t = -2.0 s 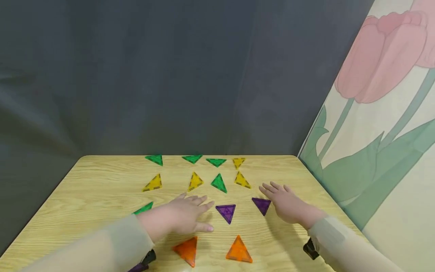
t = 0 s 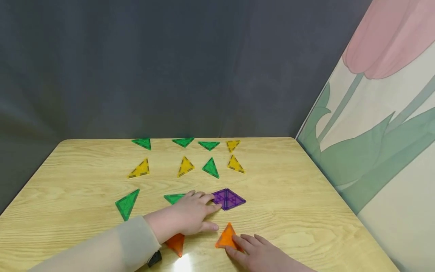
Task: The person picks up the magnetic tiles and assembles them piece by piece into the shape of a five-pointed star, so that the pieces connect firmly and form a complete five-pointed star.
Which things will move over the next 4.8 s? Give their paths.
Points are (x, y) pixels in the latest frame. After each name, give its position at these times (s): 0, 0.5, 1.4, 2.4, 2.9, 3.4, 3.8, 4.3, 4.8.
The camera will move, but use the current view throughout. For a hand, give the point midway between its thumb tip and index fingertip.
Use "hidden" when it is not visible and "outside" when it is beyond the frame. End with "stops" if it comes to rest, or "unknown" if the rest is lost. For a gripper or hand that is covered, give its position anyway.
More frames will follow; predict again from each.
purple triangle tile: (123, 259) (123, 259) (123, 259) (123, 259) (123, 259) (122, 250) (180, 257) (247, 249) (240, 222)
orange triangle tile: (227, 238) (241, 216) (240, 207) stops
orange triangle tile: (177, 244) (177, 244) (177, 239) (215, 217) (214, 211) (214, 211) (214, 211) (214, 211) (219, 215)
left hand: (227, 216) (227, 216) (177, 255) (218, 229) (198, 221) outside outside (236, 250) (230, 223)
right hand: (233, 263) (247, 235) (248, 222) (249, 224) (248, 223) (251, 225) (252, 222) (255, 211) (254, 211)

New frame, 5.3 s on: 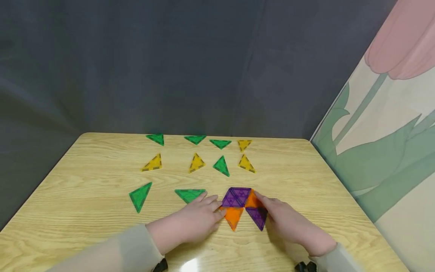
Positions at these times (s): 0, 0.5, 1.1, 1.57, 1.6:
purple triangle tile: (258, 216) (265, 210) stops
green triangle tile: (140, 196) (143, 195) (147, 191) (155, 196) (155, 196)
green triangle tile: (188, 195) (188, 195) (170, 200) (161, 203) (161, 203)
left hand: (228, 218) (146, 198) (151, 204) (158, 209) unknown
right hand: (264, 204) (217, 206) (182, 208) (174, 203) unknown

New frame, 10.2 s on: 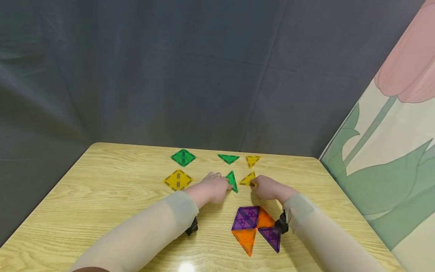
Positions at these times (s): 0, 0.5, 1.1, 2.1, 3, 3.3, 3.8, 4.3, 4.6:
yellow triangle tile: (252, 160) (252, 160) (252, 160) (251, 160) (250, 159) (248, 158) (241, 158) stops

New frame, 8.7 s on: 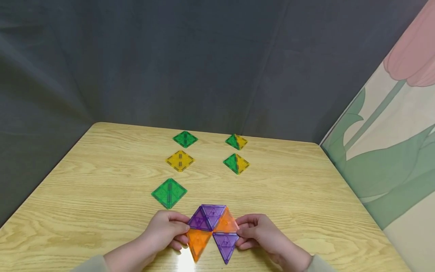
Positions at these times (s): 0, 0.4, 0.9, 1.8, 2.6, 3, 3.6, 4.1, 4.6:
purple triangle tile: (199, 221) (200, 218) (200, 220) (200, 215) (202, 213) (202, 211) (203, 201) stops
purple triangle tile: (213, 214) (216, 211) (216, 212) (215, 207) (217, 205) (217, 204) (215, 194) (214, 189) (214, 189)
purple triangle tile: (226, 244) (227, 242) (227, 245) (227, 239) (224, 233) (222, 228) (225, 213) stops
orange triangle tile: (226, 223) (228, 221) (228, 223) (228, 217) (228, 213) (227, 213) (227, 201) (226, 194) (226, 194)
orange triangle tile: (198, 242) (198, 240) (199, 242) (199, 237) (203, 231) (204, 227) (208, 215) stops
left hand: (196, 225) (197, 223) (196, 225) (195, 220) (197, 218) (197, 218) (200, 211) (198, 212) (152, 186)
right hand: (240, 228) (241, 228) (241, 229) (240, 224) (238, 223) (237, 222) (242, 211) (245, 208) (212, 195)

